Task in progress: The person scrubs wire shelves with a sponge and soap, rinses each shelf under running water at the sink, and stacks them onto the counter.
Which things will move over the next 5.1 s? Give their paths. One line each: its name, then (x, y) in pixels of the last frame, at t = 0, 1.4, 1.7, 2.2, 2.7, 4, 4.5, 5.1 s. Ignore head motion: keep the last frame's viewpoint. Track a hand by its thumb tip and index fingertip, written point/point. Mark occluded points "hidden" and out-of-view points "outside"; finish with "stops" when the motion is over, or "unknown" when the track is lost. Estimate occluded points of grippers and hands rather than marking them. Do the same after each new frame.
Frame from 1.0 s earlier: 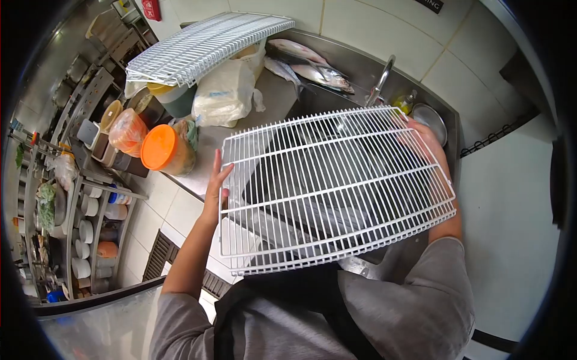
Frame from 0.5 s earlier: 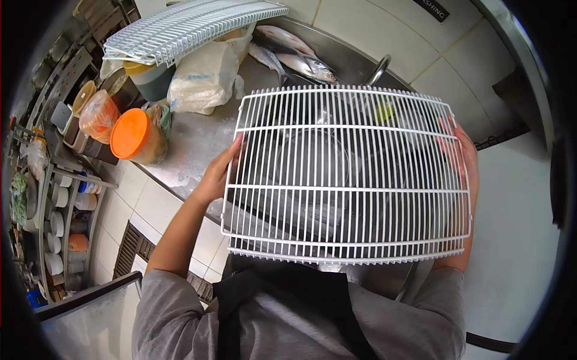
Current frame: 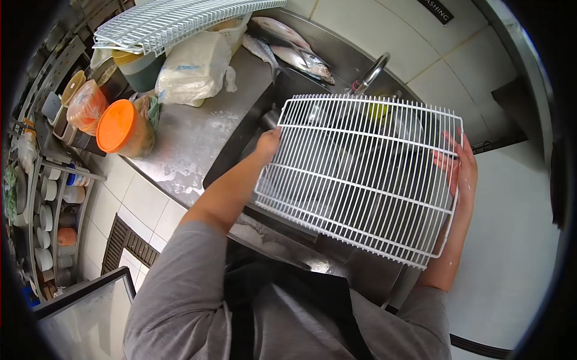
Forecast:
white wire shelf: (362, 173) (377, 179) (372, 176) (313, 143) (250, 89) (164, 5) (188, 6) (192, 7)
left hand: (278, 128)/(282, 135) (338, 109)/(329, 92) (307, 104)/(307, 113) (261, 71)/(259, 75) (209, 45)/(223, 16) (60, 54)/(66, 42) (124, 12)/(129, 6) outside
right hand: (460, 143)/(458, 130) (456, 191)/(465, 174) (457, 225)/(469, 211) (401, 197)/(405, 190) (347, 116)/(341, 113) (325, 164)/(321, 159) (335, 204)/(332, 200) (330, 148)/(328, 148)

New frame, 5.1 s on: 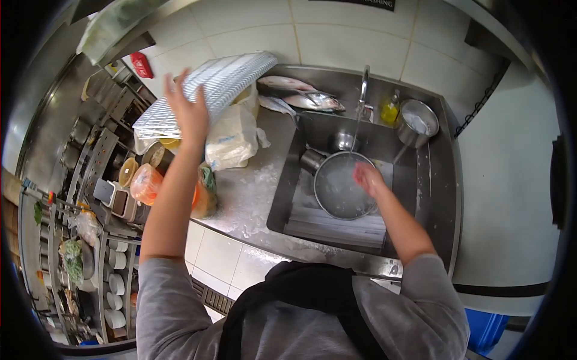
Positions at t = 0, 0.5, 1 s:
left hand: (202, 86)/(190, 70) (353, 122)/(358, 124) (254, 234)/(265, 202)
right hand: (359, 164)/(357, 165) (358, 116)/(352, 120) (368, 229)/(372, 232)

